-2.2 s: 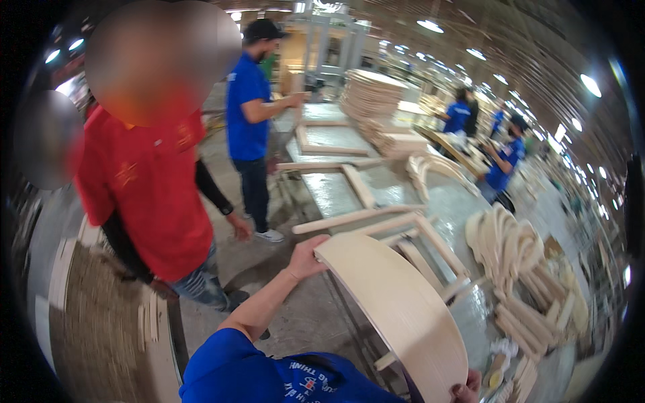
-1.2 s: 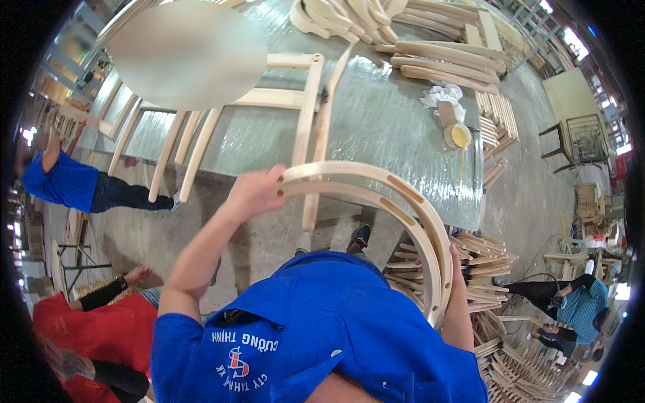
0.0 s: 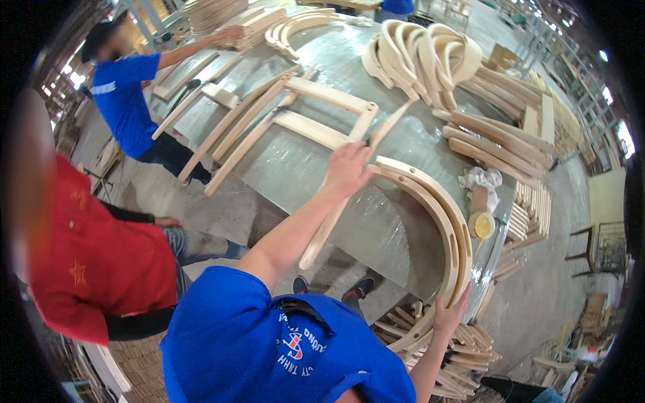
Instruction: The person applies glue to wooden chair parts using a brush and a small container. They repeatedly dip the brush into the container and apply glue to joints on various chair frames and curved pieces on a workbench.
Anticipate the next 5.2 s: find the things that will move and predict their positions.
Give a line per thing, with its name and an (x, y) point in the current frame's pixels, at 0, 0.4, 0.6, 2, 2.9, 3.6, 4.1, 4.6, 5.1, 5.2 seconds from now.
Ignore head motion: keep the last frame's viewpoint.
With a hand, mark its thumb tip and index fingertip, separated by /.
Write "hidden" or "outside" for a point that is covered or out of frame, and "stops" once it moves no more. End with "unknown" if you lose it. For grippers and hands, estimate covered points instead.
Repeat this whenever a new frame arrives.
pair of curved wooden chair backrests: (446, 222) (447, 218) (445, 212) (455, 224) (439, 190) (437, 197) (433, 193) stops
thin wooden glue brush: (478, 249) (478, 249) (478, 249) (478, 249) (478, 249) (478, 249) (478, 249) (476, 246) (479, 268) (485, 280)
left hand: (373, 169)/(370, 148) (217, 148)/(209, 144) (201, 147)/(190, 139) (236, 148)/(227, 147) (343, 175)/(345, 155) (362, 171)/(366, 142) (437, 159)/(434, 155) (468, 196)/(459, 188) (472, 211)/(469, 207) (479, 213)/(475, 205)
right hand: (441, 298)/(470, 283) (443, 292)/(460, 285) (446, 290)/(462, 285) (451, 295)/(467, 285) (451, 258)/(464, 247) (454, 265)/(462, 255) (479, 273)/(483, 273) (456, 261)/(471, 252) (472, 270)/(474, 261) (484, 276)/(487, 265)

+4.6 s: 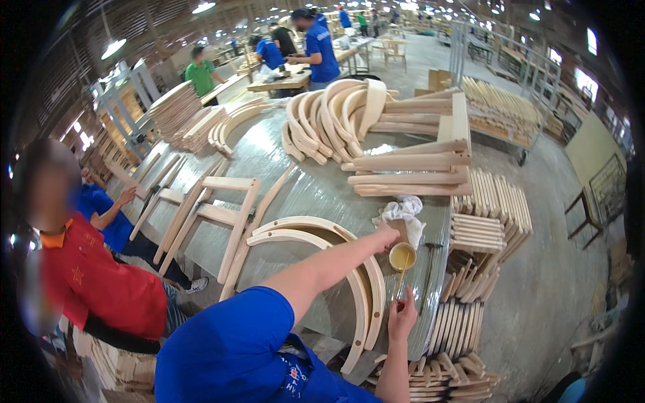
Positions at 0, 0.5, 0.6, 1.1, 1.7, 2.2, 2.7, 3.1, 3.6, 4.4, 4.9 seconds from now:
glue cup with cardboard tab: (402, 257) (409, 261) (414, 264) (308, 230) (206, 258) (197, 251) (218, 239) (224, 233) (230, 223) (230, 238) (229, 242)
thin wooden glue brush: (401, 281) (408, 302) (413, 313) (397, 262) (198, 245) (209, 232) (241, 225) (249, 219) (269, 226) (268, 204) (270, 201)
left hand: (399, 235)/(392, 231) (406, 248)/(405, 246) (414, 247)/(411, 241) (321, 214)/(338, 218) (221, 251)/(231, 250) (209, 247)/(217, 246) (224, 241)/(235, 240) (230, 234)/(240, 232) (236, 226)/(247, 224) (230, 244)/(240, 241) (230, 248)/(238, 246)
right hand: (392, 302)/(407, 288) (410, 306)/(410, 297) (423, 309)/(421, 297) (434, 278)/(423, 265) (205, 243)/(214, 241) (214, 233)/(219, 236) (255, 221)/(254, 222) (260, 215)/(260, 219) (282, 223)/(281, 228) (272, 205)/(279, 207) (273, 206)/(280, 206)

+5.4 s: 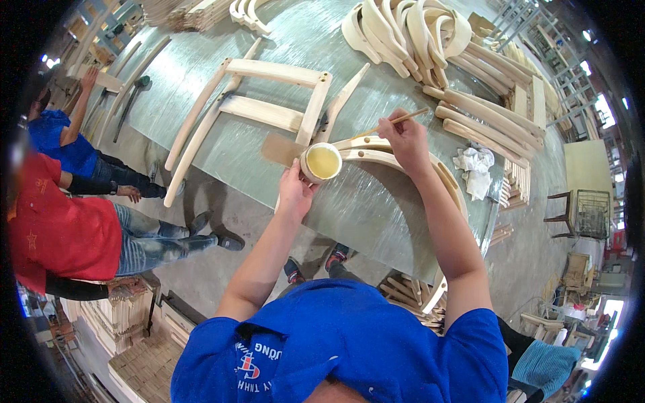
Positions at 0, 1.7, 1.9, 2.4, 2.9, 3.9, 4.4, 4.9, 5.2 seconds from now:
glue cup with cardboard tab: (321, 162) (301, 161) (304, 163) (323, 170) (364, 206) (389, 267) (395, 271) (417, 274) (428, 260)
thin wooden glue brush: (391, 122) (378, 143) (380, 142) (384, 148) (416, 236) (460, 292) (466, 283) (476, 295) (463, 281)
left hand: (296, 161)/(305, 159) (276, 163)/(287, 159) (279, 166)/(289, 162) (292, 167)/(304, 162) (339, 196)/(354, 195) (372, 260)/(382, 257) (379, 264)/(387, 261) (401, 266)/(409, 263) (410, 252)/(417, 248)
right hand: (380, 121)/(386, 128) (375, 142)/(382, 145) (374, 140)/(381, 143) (370, 149)/(378, 156) (427, 237)/(427, 237) (455, 290)/(461, 291) (462, 283)/(465, 283) (476, 292)/(471, 294) (474, 283)/(471, 285)

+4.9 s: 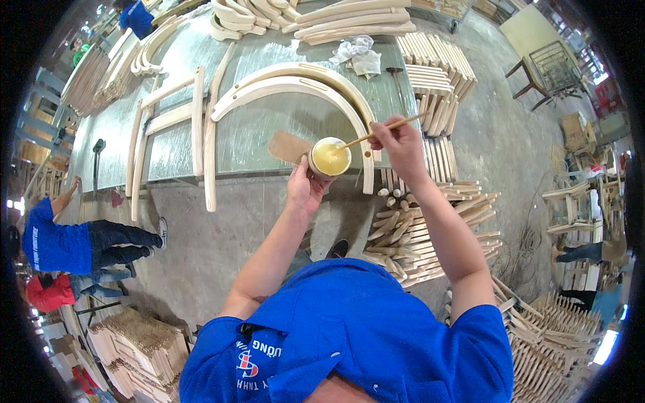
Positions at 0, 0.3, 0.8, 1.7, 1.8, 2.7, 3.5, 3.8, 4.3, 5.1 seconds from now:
glue cup with cardboard tab: (330, 158) (333, 141) (336, 125) (310, 139) (310, 136) (301, 83) (267, 96) (267, 99) stops
thin wooden glue brush: (383, 130) (379, 137) (412, 108) (384, 103) (380, 94) (333, 88) (343, 73) (330, 71) (343, 71) (328, 65)
left hand: (303, 157)/(314, 153) (304, 140)/(316, 136) (312, 124)/(323, 120) (286, 142)/(297, 136) (283, 137)/(294, 132) (277, 82)/(289, 80) (246, 98)/(260, 95) stops
right hand: (375, 125)/(378, 133) (394, 132)/(393, 137) (412, 101)/(416, 112) (377, 102)/(385, 103) (369, 91)/(378, 96) (346, 82)/(343, 89) (345, 71)/(347, 74) (328, 67)/(330, 70) (344, 65)/(344, 71) (323, 64)/(327, 66)

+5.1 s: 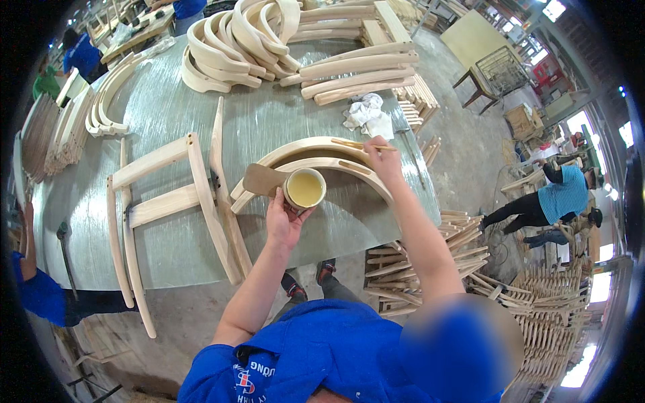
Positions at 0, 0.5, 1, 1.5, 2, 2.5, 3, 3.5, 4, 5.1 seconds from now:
glue cup with cardboard tab: (304, 189) (305, 183) (324, 180) (342, 172) (317, 180) (308, 186) (300, 187) (304, 190) (303, 195) (395, 143)
thin wooden glue brush: (371, 146) (387, 137) (365, 176) (383, 181) (384, 177) (380, 176) (392, 177) (376, 177) (369, 164) (420, 163)
left hand: (277, 190)/(290, 183) (279, 184)/(287, 177) (297, 178)/(301, 171) (315, 169)/(321, 164) (289, 182)/(298, 176) (280, 188)/(292, 182) (275, 190)/(286, 184) (277, 192)/(287, 185) (278, 195)/(287, 188) (383, 129)/(382, 130)
right hand: (367, 145)/(369, 147) (373, 134)/(375, 142) (381, 168)/(376, 173) (392, 176)/(387, 182) (389, 171)/(388, 176) (382, 171)/(380, 176) (400, 175)/(400, 181) (373, 176)/(374, 176) (361, 163)/(367, 164) (434, 185)/(428, 179)

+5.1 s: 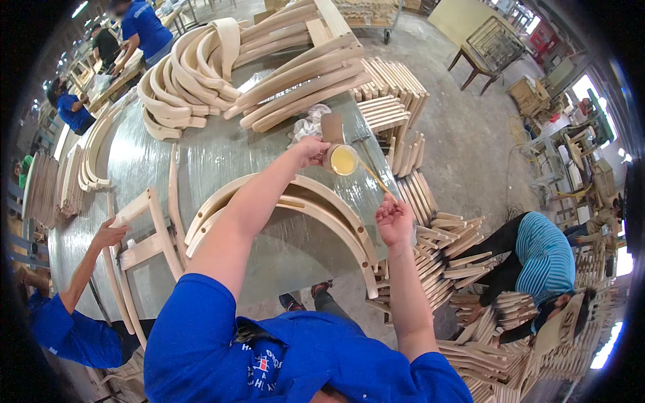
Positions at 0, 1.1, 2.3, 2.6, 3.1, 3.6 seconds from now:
pair of curved wooden chair backrests: (307, 194) (277, 183) (89, 109) (104, 121) (113, 114) hidden
left hand: (332, 143)/(333, 145) (192, 274)/(169, 261) (129, 204)/(117, 212) (122, 164)/(115, 179) (117, 136)/(98, 141) (300, 214)/(310, 191)
right hand: (400, 200)/(391, 193) (365, 250)/(381, 222) (92, 90)/(77, 79) (213, 98)/(210, 92) (426, 197)/(428, 195) (432, 370)/(433, 368)

